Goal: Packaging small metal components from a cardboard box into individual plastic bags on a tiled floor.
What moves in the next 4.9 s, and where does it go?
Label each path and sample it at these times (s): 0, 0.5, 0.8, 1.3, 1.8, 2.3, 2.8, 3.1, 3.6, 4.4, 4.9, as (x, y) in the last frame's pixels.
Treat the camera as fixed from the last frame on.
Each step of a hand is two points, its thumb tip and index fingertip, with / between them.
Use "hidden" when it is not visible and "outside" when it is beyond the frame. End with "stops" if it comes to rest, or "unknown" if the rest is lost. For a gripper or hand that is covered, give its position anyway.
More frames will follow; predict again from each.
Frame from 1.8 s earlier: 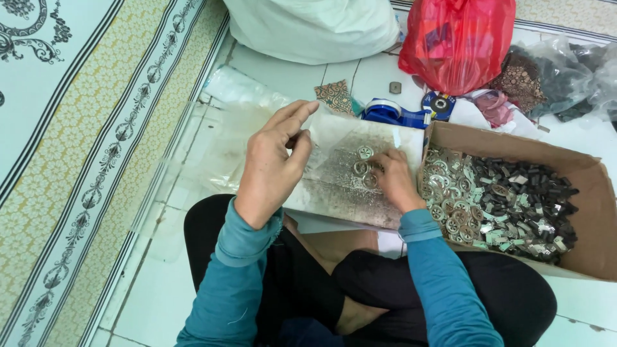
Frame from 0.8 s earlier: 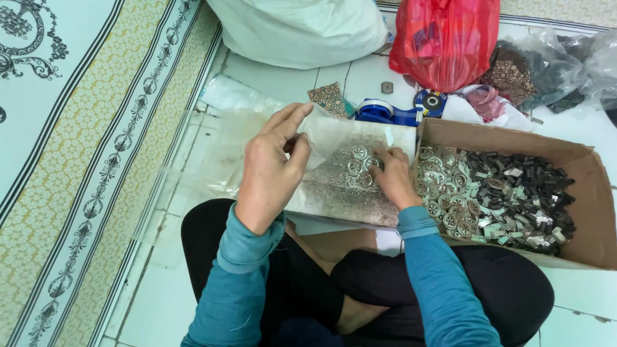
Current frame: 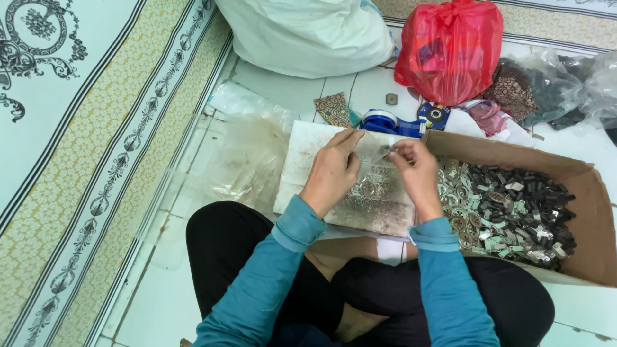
small clear plastic bag: (371, 157) (359, 149) (328, 137) (362, 157) (341, 148) (355, 153) (359, 150) (354, 147) (353, 148) (333, 150) (353, 145)
round metal buckle: hidden hidden (370, 181) (395, 145) hidden hidden hidden hidden hidden hidden hidden
round metal buckle: hidden hidden hidden hidden (356, 176) (369, 174) (349, 148) hidden hidden hidden hidden
left hand: (353, 153)/(361, 130) (335, 143)/(342, 117) (305, 138)/(312, 106) (342, 158)/(352, 134) (318, 149)/(323, 120) (336, 154)/(344, 128) (340, 151)/(348, 123) (329, 148)/(337, 121) (324, 147)/(332, 121) (320, 148)/(317, 109) (289, 128)/(290, 105)
right hand: (389, 155)/(393, 147) (393, 143)/(391, 135) (362, 193)/(370, 176) (400, 147)/(409, 137) (372, 161)/(370, 154) (370, 175)/(368, 171) (381, 139)/(381, 129) (374, 150)/(373, 138) (361, 158)/(369, 153) (306, 178)/(352, 143) (361, 134)/(358, 129)

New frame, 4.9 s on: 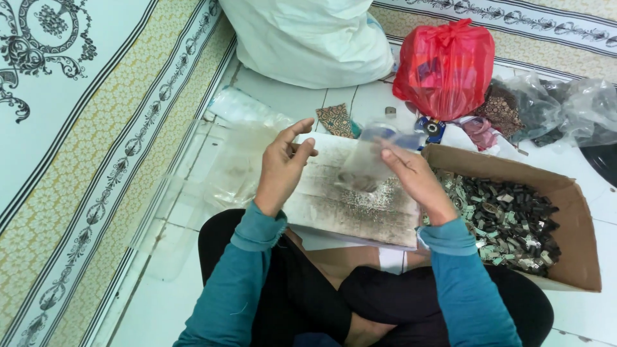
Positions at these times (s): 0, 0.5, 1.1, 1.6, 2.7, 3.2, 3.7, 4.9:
small clear plastic bag: (369, 160) (369, 139) (358, 203) (361, 206) (381, 178) (377, 204) (378, 188) (374, 187)
left hand: (310, 142)/(310, 119) (305, 155)/(308, 139) (325, 160)/(328, 148) (373, 220)/(373, 191) (324, 150)/(332, 139) (379, 205)/(383, 186) (352, 178)/(358, 172) (368, 214)/(365, 211)
right hand: (380, 150)/(373, 144) (388, 116)/(379, 114) (366, 246)/(357, 240) (365, 248)/(355, 240) (407, 182)/(396, 174) (386, 234)/(376, 234) (406, 189)/(398, 188) (378, 218)/(379, 199)

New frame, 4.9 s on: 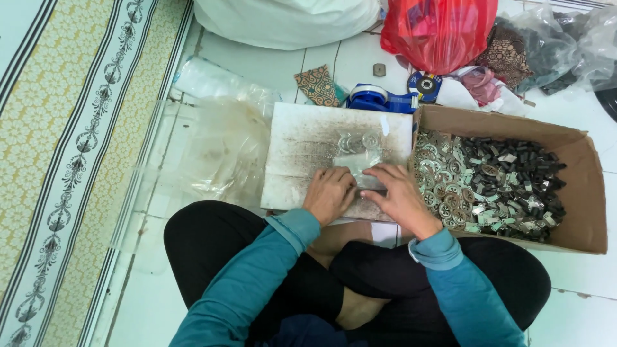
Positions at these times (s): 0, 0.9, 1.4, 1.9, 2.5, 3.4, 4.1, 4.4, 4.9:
left hand: (355, 189)/(351, 185) (344, 170)/(345, 163) (352, 185)/(353, 180) (345, 176)/(346, 175) (342, 181)/(343, 177) (353, 182)/(358, 175) (349, 185)/(362, 175) (349, 184)/(363, 174) (339, 188)/(361, 172)
right hand: (365, 194)/(365, 173) (370, 179)/(372, 167) (360, 191)/(363, 179) (375, 180)/(374, 179) (374, 185)/(376, 180) (375, 174)/(374, 170) (433, 102)/(434, 101) (413, 91)/(409, 92) (408, 97)/(408, 97)

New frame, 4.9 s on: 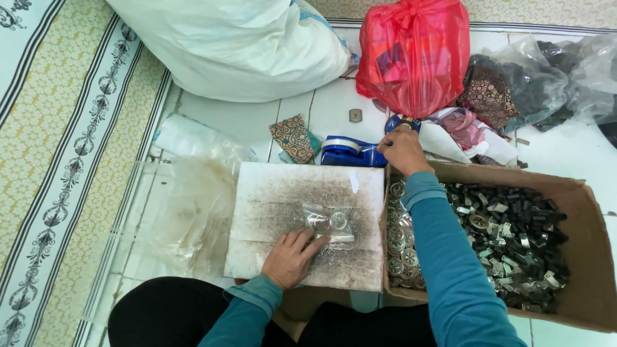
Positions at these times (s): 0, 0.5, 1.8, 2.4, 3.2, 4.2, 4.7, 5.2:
small clear plastic bag: (329, 223) (329, 222) (329, 222) (324, 223) (326, 225) (167, 262) (81, 322) outside
strip of clear tape: hidden (393, 144) (412, 134) (336, 225) hidden hidden hidden hidden
left hand: (305, 251)/(326, 236) (312, 248)/(328, 237) (312, 245)/(328, 236) (312, 248)/(324, 238) (314, 244)/(320, 237) (64, 311)/(60, 293) (107, 331)/(95, 325) outside
right hand: (379, 149)/(381, 148) (394, 145)/(391, 135) (410, 138)/(420, 124) (342, 242)/(329, 215) (337, 244)/(348, 190) (168, 270)/(173, 255) (75, 321)/(84, 312) outside/(133, 343)

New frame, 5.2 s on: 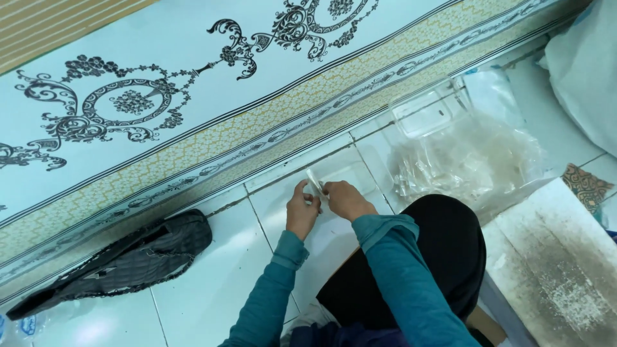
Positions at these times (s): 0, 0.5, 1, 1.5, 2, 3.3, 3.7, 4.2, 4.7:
bunch of patterned, teal and white cloth scraps: (587, 189) (587, 189) (587, 189) (587, 189) (589, 192) (567, 303) (599, 324) outside (562, 323)
left hand: (315, 197)/(304, 183) (318, 197)/(299, 177) (522, 223)/(549, 214) (596, 239)/(596, 231) (591, 216)/(569, 210) (536, 281)/(517, 264) (545, 308)/(551, 290) outside (585, 341)/outside
right hand: (331, 198)/(328, 193) (335, 189)/(333, 178) (546, 212)/(541, 196) (590, 296)/(594, 287) (592, 295)/(595, 284) (613, 324)/(605, 311) outside outside outside

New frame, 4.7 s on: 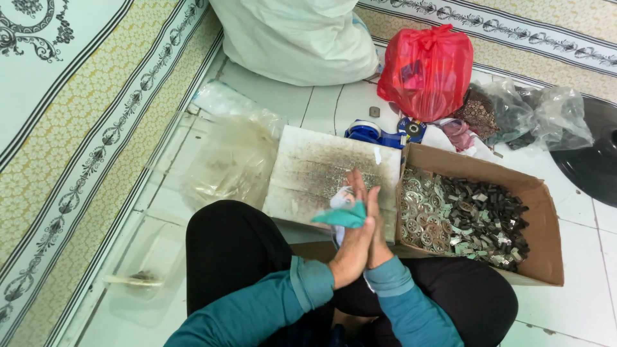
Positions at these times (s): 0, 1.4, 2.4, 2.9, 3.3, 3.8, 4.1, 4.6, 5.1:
bunch of patterned, teal and white cloth scraps: (342, 211) (352, 189) (335, 202) (323, 199) (348, 194) (327, 197) (318, 198) (351, 227) (315, 199)
left hand: (352, 211)/(355, 180) (327, 172)/(335, 178) (339, 184)/(346, 192) (315, 170)/(328, 174) (362, 201)/(372, 201) (337, 187)/(344, 182) (318, 187)/(336, 191) (362, 230)/(374, 236) (326, 193)/(326, 190)
right hand: (378, 186)/(351, 169) (367, 191)/(364, 206) (335, 207)/(329, 195) (341, 209)/(335, 197) (382, 191)/(374, 175) (354, 217)/(338, 204) (343, 220)/(324, 203) (353, 202)/(357, 185) (331, 229)/(329, 198)

